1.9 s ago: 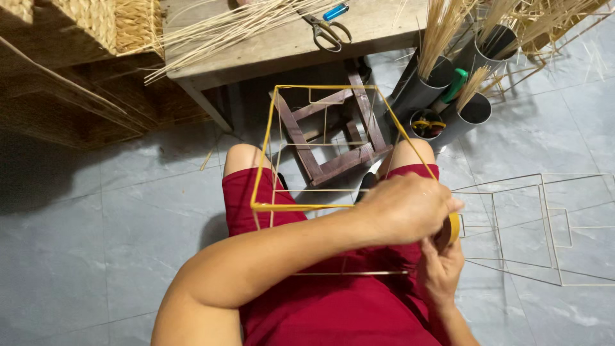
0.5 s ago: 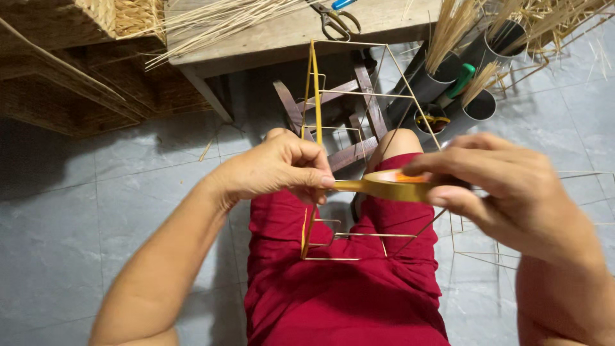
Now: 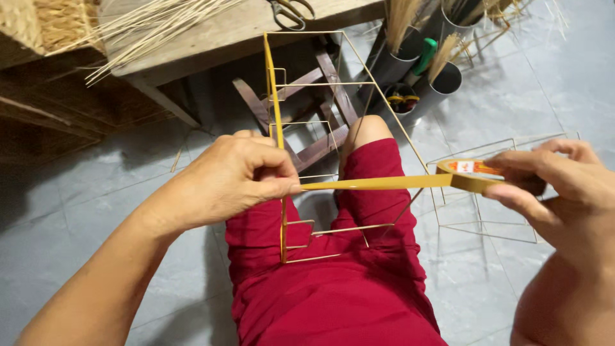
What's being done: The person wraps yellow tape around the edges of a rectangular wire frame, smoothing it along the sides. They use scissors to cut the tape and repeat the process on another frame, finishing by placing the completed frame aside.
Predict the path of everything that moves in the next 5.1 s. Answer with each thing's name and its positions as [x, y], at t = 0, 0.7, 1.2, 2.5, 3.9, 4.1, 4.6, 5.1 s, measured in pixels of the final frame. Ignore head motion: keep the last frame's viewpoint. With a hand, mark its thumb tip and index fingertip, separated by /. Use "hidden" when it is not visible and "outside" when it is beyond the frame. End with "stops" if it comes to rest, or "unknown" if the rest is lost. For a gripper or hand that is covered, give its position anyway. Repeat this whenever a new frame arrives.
rectangular wire frame: [338, 149] [341, 145] [337, 150] [329, 164] [349, 141] [347, 142] [342, 143] [341, 139]
yellow tape roll: [478, 177] [432, 170] [430, 176] [470, 127] [445, 173] [432, 170] [421, 173] [432, 188]
left hand: [296, 187]/[289, 186] [291, 193]/[284, 186] [285, 183]/[281, 180] [272, 187]/[277, 188] [300, 184]/[293, 169] [301, 193]/[304, 183] [350, 195]/[323, 196] [434, 191]/[423, 183]
right hand: [483, 192]/[496, 163] [444, 186]/[428, 171] [415, 188]/[411, 154] [457, 120]/[436, 77] [452, 181]/[449, 164] [439, 183]/[427, 171] [407, 181]/[417, 174] [404, 215]/[419, 192]

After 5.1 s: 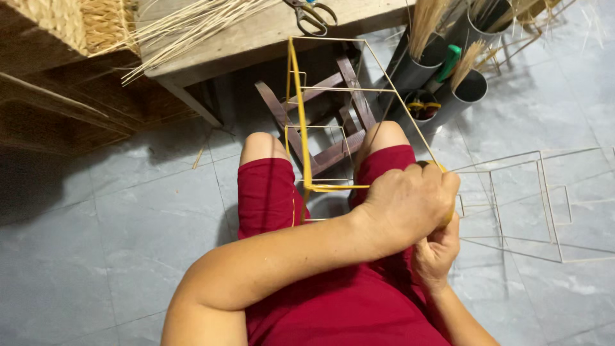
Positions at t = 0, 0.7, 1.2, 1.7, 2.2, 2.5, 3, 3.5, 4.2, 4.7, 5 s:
rectangular wire frame: [356, 144] [350, 164] [322, 161] [319, 159] [328, 151] [325, 150] [351, 146] [350, 147] [347, 148] [352, 150] [334, 154]
yellow tape roll: [446, 197] [318, 187] [303, 187] [285, 195] [270, 196] [442, 196] [474, 198] [437, 192] [456, 208] [467, 217] [454, 209]
left hand: [446, 200]/[436, 192] [274, 184]/[289, 203] [267, 204]/[249, 199] [267, 202]/[252, 194] [271, 199]/[257, 189] [261, 202]/[254, 192] [270, 196]/[266, 186] [288, 201]/[280, 186] [348, 200]/[345, 190] [443, 208]/[438, 206] [435, 240]/[412, 226]
right hand: [415, 222]/[433, 201] [343, 207]/[328, 189] [315, 197]/[317, 183] [294, 203]/[284, 168] [280, 201]/[266, 184] [466, 205]/[451, 173] [460, 214]/[476, 189] [426, 205]/[428, 191] [412, 198]/[407, 177] [446, 220]/[452, 205] [441, 189]/[451, 173]

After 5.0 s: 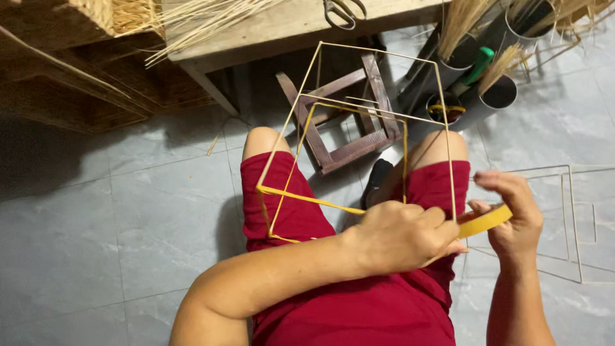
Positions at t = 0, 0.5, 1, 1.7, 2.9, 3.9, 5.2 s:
rectangular wire frame: [360, 154] [319, 203] [356, 169] [346, 163] [364, 157] [356, 162] [362, 164]
yellow tape roll: [480, 220] [366, 211] [282, 178] [547, 216] hidden [549, 173] [523, 170]
left hand: [461, 252]/[437, 235] [314, 233]/[300, 223] [238, 181]/[239, 170] [235, 193]/[233, 185] [255, 191]/[261, 180] [294, 187]/[274, 189] [378, 195]/[371, 176]
right hand: [468, 199]/[481, 183] [369, 202]/[375, 186] [304, 185]/[296, 162] [537, 253]/[536, 228] [509, 176]/[508, 160] [456, 181]/[475, 180] [409, 189]/[417, 181]

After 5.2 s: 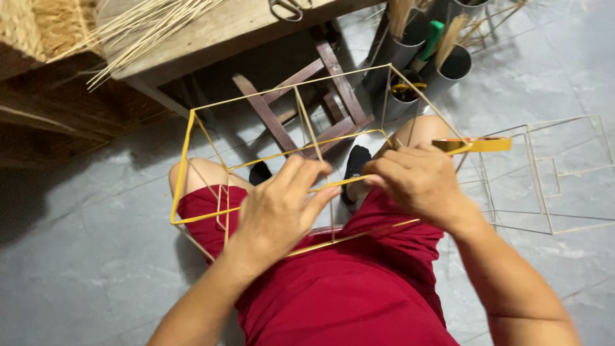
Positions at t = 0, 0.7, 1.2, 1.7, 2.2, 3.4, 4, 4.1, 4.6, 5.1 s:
rectangular wire frame: [317, 163] [320, 160] [316, 156] [345, 168] [295, 164] [321, 152] [322, 149] [320, 148] [317, 148] [322, 148]
yellow tape roll: [472, 145] [482, 142] [495, 197] [355, 231] [290, 243] [453, 187] [371, 188] [430, 184] [421, 185] [413, 186]
left hand: [335, 193]/[326, 175] [464, 158]/[465, 152] [485, 218]/[458, 203] [317, 258]/[301, 236] [253, 235]/[253, 216] [256, 206]/[252, 206] [281, 209]/[284, 200] [297, 205]/[294, 199] [326, 189]/[316, 191] [324, 198]/[319, 185]
right hand: [369, 180]/[376, 171] [487, 157]/[496, 119] [485, 191]/[493, 186] [362, 227]/[374, 213] [306, 274]/[315, 251] [442, 208]/[463, 199] [381, 201]/[375, 183] [361, 197]/[351, 183] [356, 190]/[344, 163] [341, 190]/[320, 165]

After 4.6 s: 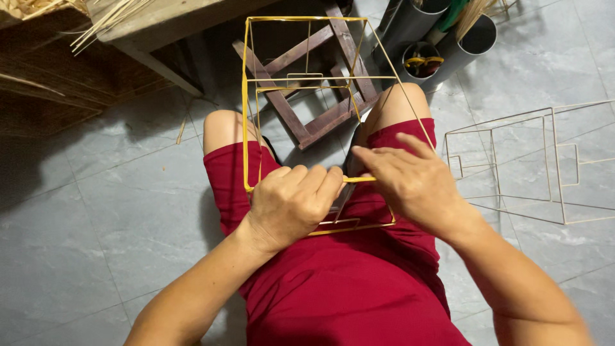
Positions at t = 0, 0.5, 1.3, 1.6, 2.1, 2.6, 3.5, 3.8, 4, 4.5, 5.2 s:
rectangular wire frame: [329, 130] [335, 129] [330, 133] [329, 130] [275, 175] [286, 157] [294, 150] [306, 143] [318, 138] [322, 135] [309, 140]
yellow tape roll: [444, 176] [434, 176] [432, 176] [450, 180] [370, 219] [279, 180] [387, 185] [570, 121] [546, 108] [515, 90] [474, 106]
left hand: [338, 176]/[327, 179] [336, 187]/[331, 173] [414, 193]/[414, 185] [433, 187]/[433, 183] [343, 309]/[305, 288] [202, 207]/[193, 196] [181, 201]/[177, 196] [186, 190]/[183, 188] [191, 185]/[191, 187] [185, 183]/[191, 185] [197, 189]/[202, 181]
right hand: [370, 178]/[359, 147] [353, 177]/[331, 149] [441, 201]/[439, 165] [447, 186]/[445, 176] [371, 202]/[378, 187] [305, 180]/[315, 167] [412, 244]/[413, 199] [546, 146]/[568, 130] [528, 125]/[554, 115] [503, 100]/[516, 93] [411, 128]/[405, 114]

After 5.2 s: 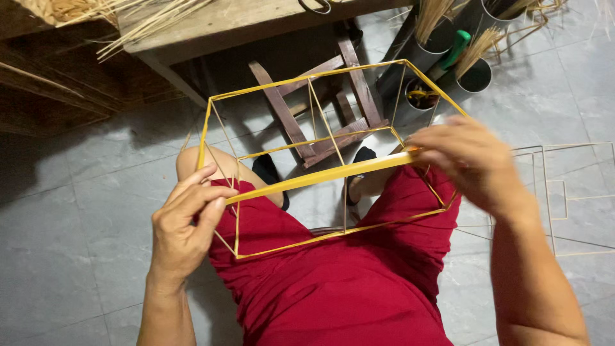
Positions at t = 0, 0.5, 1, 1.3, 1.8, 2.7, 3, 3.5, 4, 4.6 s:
rectangular wire frame: [332, 159] [336, 160] [341, 158] [351, 156] [346, 146] [329, 129] [331, 133] [324, 122] [324, 117] [328, 120]
yellow tape roll: [480, 139] [450, 149] [509, 153] [456, 135] [464, 128] [464, 135] [427, 116] [444, 114] [443, 109] [441, 104]
metal scissors: [315, 5] [315, 5] [315, 5] [315, 5] [315, 5] [315, 5] [315, 5] [315, 5] outside outside
left hand: [222, 197]/[228, 190] [342, 176]/[326, 175] [275, 185]/[269, 186] [346, 171]/[349, 138] [445, 147]/[446, 139] [472, 125]/[451, 133] [422, 89]/[407, 91] outside outside outside
right hand: [425, 155]/[421, 141] [358, 176]/[362, 168] [410, 161]/[415, 151] [368, 169]/[368, 149] [478, 169]/[503, 151] [448, 155]/[434, 157] [444, 150]/[432, 153] [433, 144]/[427, 139] [428, 140]/[427, 135] [431, 140]/[442, 127]

